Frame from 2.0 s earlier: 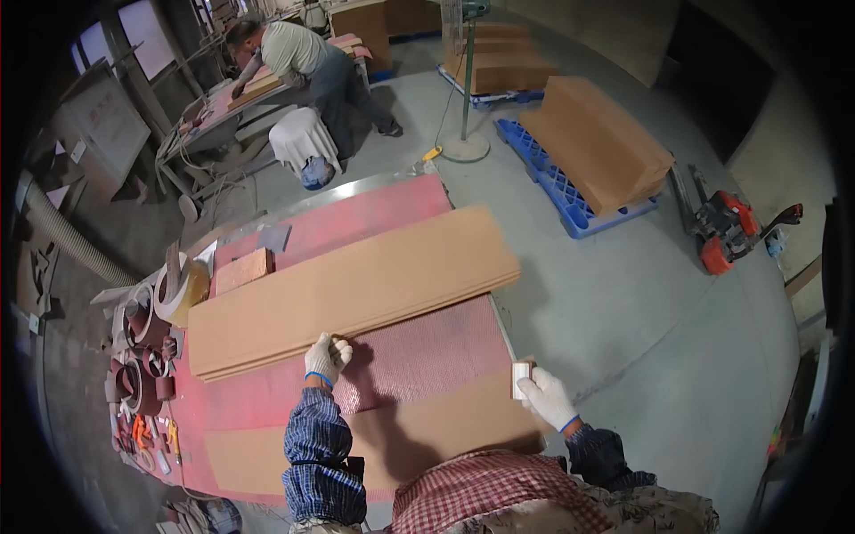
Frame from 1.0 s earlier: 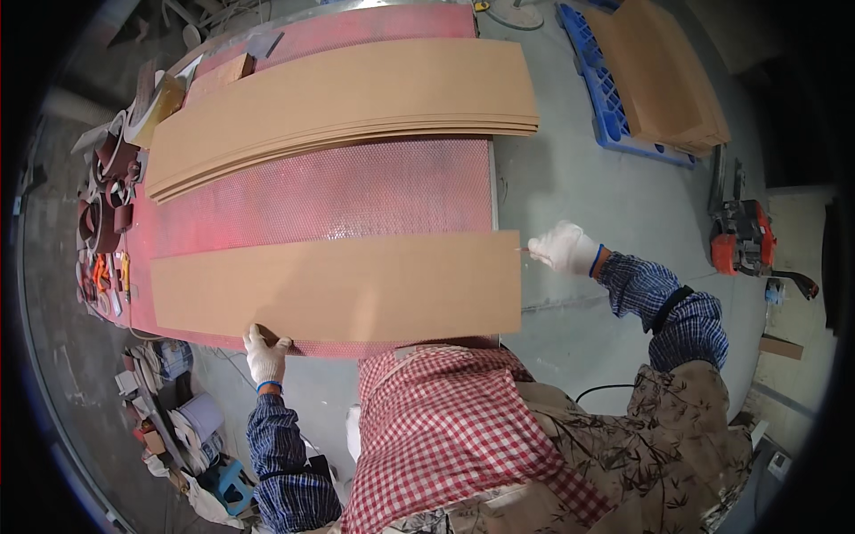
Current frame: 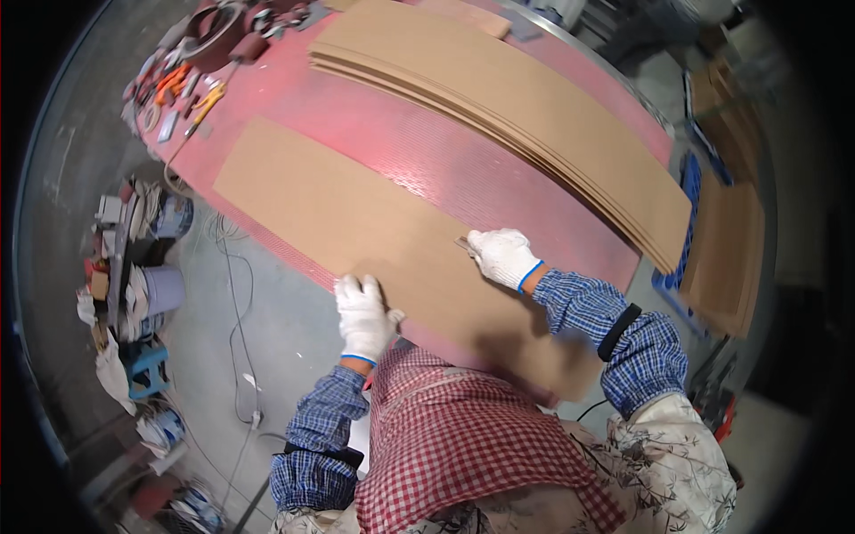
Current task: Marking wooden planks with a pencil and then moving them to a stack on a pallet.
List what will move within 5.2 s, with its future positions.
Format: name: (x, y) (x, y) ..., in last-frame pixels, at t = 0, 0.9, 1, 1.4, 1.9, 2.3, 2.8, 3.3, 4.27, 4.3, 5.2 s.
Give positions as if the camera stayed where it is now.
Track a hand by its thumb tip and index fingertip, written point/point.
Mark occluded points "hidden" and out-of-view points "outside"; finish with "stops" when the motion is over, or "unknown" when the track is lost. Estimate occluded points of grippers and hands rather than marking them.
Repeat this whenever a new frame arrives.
small white sanding block: (468, 246) (284, 120) (283, 116) (389, 186) (547, 292) (590, 327) (572, 325) (540, 299) (282, 142) (277, 142) (489, 295)
left hand: (397, 315)/(371, 282) (469, 387)/(440, 355) (470, 384)/(440, 350) (449, 372)/(414, 331) (376, 296)/(352, 263) (347, 276)/(325, 242) (346, 275)/(325, 242) (370, 287)/(344, 250) (467, 388)/(437, 348) (468, 390)/(438, 350) (426, 364)/(389, 320)
right hand: (477, 252)/(480, 249) (275, 119)/(298, 112) (276, 117)/(297, 109) (397, 192)/(403, 180) (553, 300)/(561, 297) (593, 333)/(598, 331) (577, 332)/(583, 331) (548, 307)/(552, 305) (280, 146)/(296, 141) (274, 143)/(290, 138) (495, 303)/(505, 295)

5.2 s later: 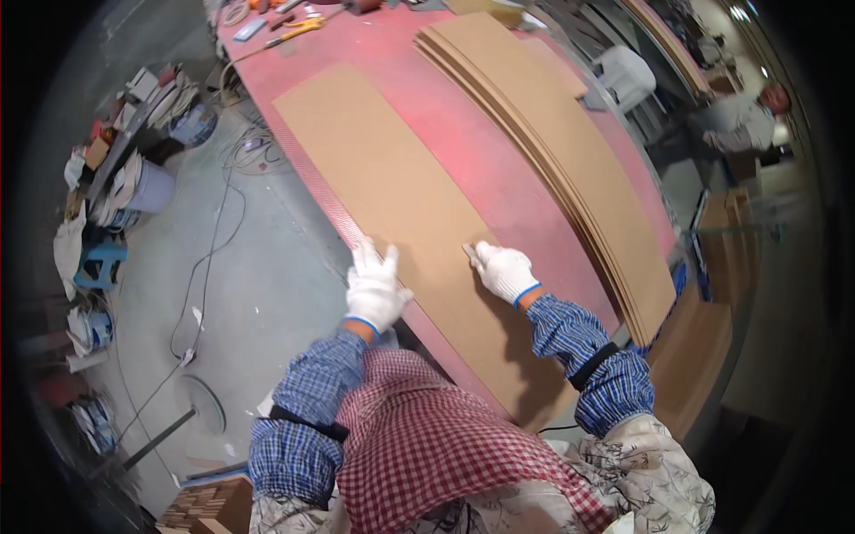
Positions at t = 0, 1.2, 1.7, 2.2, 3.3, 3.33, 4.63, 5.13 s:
small white sanding block: (472, 254) (523, 338) (504, 308) (419, 201) (415, 188) (423, 199) (495, 301) (473, 270)
left hand: (406, 295)/(388, 247) (361, 224)/(354, 185) (383, 237)/(369, 199) (423, 295)/(403, 251) (422, 290)/(406, 249) (419, 286)/(402, 244) (362, 207)/(348, 178) (381, 221)/(364, 190)
right hand: (475, 261)/(484, 258) (527, 346)/(531, 348) (507, 312)/(512, 312) (422, 206)/(430, 206) (418, 191)/(426, 189) (427, 203)/(434, 201) (500, 308)/(505, 309) (476, 277)/(479, 277)

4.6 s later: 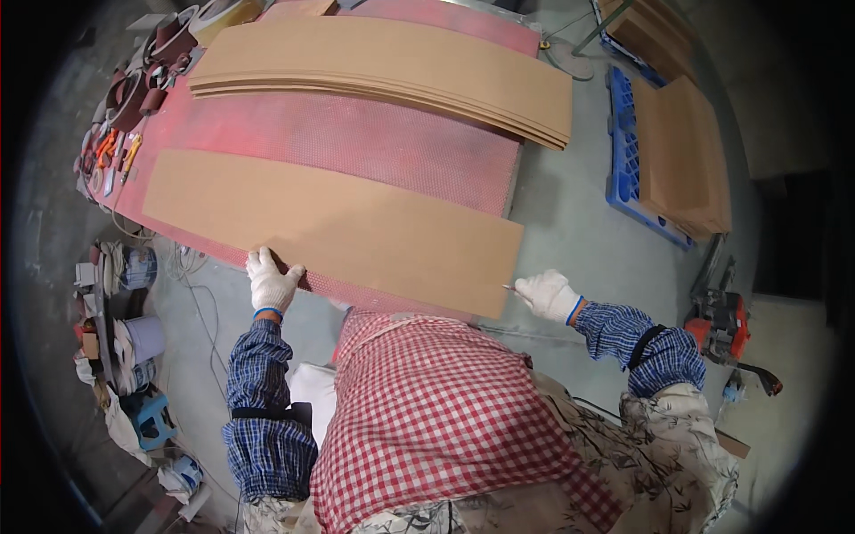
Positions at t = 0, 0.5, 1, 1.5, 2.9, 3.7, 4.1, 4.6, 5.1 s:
small white sanding block: (512, 288) (460, 272) (302, 213) (204, 187) (523, 319) (547, 347) (547, 349) (405, 305) (234, 246)
left hand: (298, 270)/(266, 250) (322, 278)/(284, 256) (355, 294)/(325, 260) (372, 321)/(356, 285) (327, 305)/(285, 278) (308, 300)/(273, 272) (314, 306)/(276, 280) (351, 328)/(310, 293) (416, 407)/(386, 364)
right hand: (522, 296)/(529, 292) (468, 280)/(473, 276) (305, 217)/(313, 212) (203, 188)/(214, 186) (534, 330)/(540, 323) (556, 357)/(566, 353) (556, 356)/(561, 353) (411, 311)/(422, 306) (234, 252)/(243, 241)

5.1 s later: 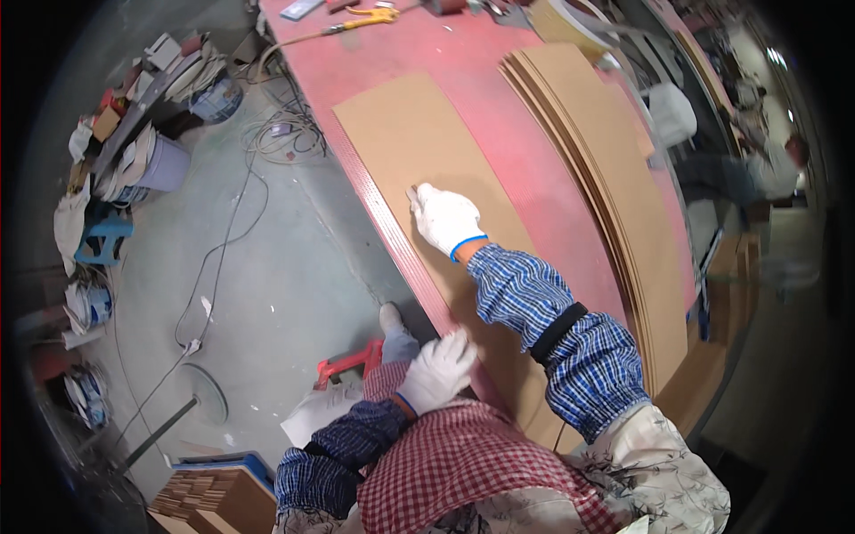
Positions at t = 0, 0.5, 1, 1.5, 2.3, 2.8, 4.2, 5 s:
small white sanding block: (413, 198) (369, 107) (437, 245) (518, 414) (557, 391) (551, 394) (576, 407) (639, 370)
long tan wooden plank: (454, 234) (454, 234) (454, 234) (454, 234) (468, 266) (459, 251) (479, 283) (568, 273)
left hand: (469, 379)/(474, 345) (472, 421)/(487, 396) (468, 424)/(479, 397) (444, 362)/(443, 325) (446, 301)/(443, 312) (427, 292)/(419, 291) (439, 313)/(437, 316) (519, 272)/(516, 285)
right hand: (415, 204)/(421, 199) (364, 112)/(381, 114) (438, 257)/(448, 248) (517, 420)/(526, 419) (566, 385)/(561, 386) (558, 389)/(557, 396) (578, 407)/(577, 421) (646, 370)/(639, 377)

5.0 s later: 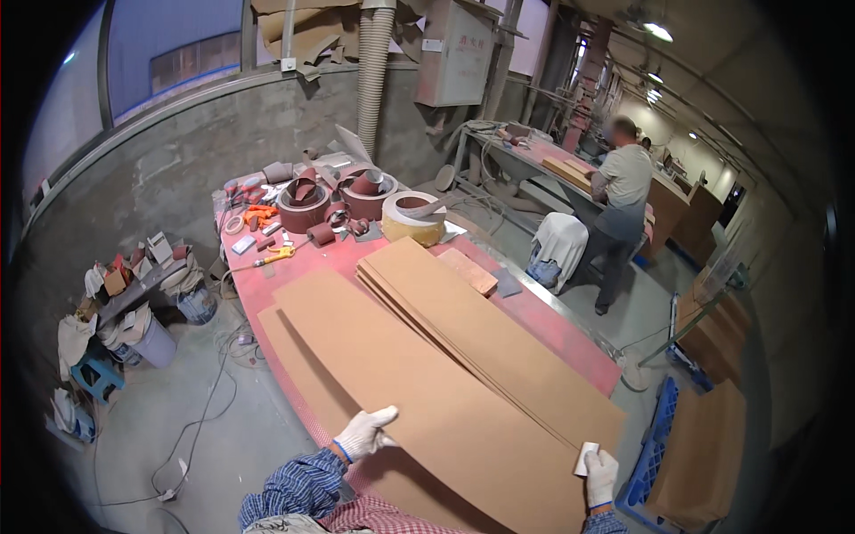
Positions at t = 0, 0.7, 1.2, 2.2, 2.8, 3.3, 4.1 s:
small white sanding block: (585, 458) (566, 492) (583, 479) (571, 489) (522, 501) (509, 507) (505, 508)
long tan wooden plank: (434, 398) (489, 346) (493, 343) (494, 350) stops
long tan wooden plank: (387, 474) (387, 474) (387, 474) (387, 474) (373, 428) (379, 428) (368, 418)
left hand: (391, 406)/(396, 418) (482, 364)/(482, 367) (480, 367)/(474, 377) (438, 400)/(423, 408) (366, 468)/(354, 441) (363, 459)/(345, 425) (345, 449)/(331, 414)
right hand: (591, 454)/(591, 464) (577, 489)/(570, 488) (591, 477)/(585, 476) (581, 491)/(575, 496) (528, 499)/(524, 506) (519, 493)/(516, 511) (507, 515)/(516, 514)

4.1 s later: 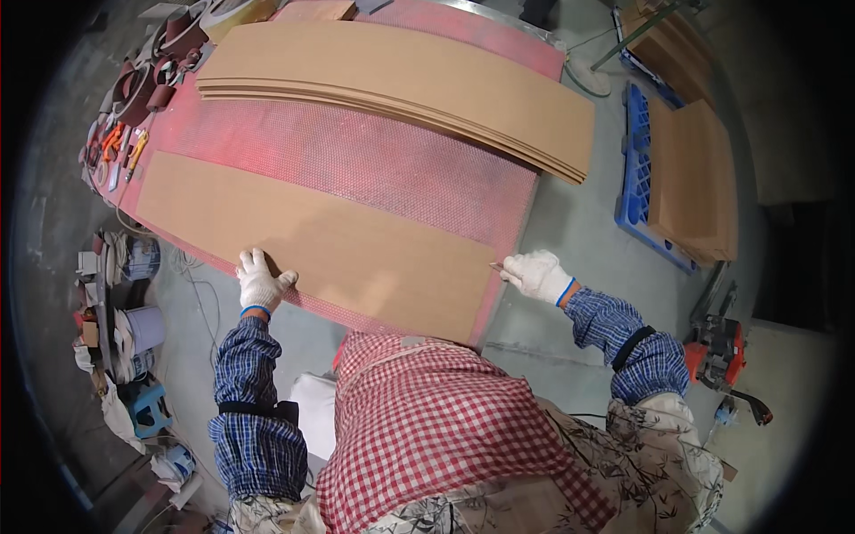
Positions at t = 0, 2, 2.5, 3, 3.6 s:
small white sanding block: (498, 267) (172, 152) (234, 167) (400, 223) (509, 272)
left hand: (291, 278)/(257, 251) (322, 301)/(316, 285) (325, 294)/(316, 281) (295, 282)/(263, 259) (277, 281)/(250, 258)
right hand: (505, 276)/(516, 272) (168, 153)/(177, 145) (229, 168)/(243, 160) (403, 228)/(415, 223) (516, 280)/(526, 278)

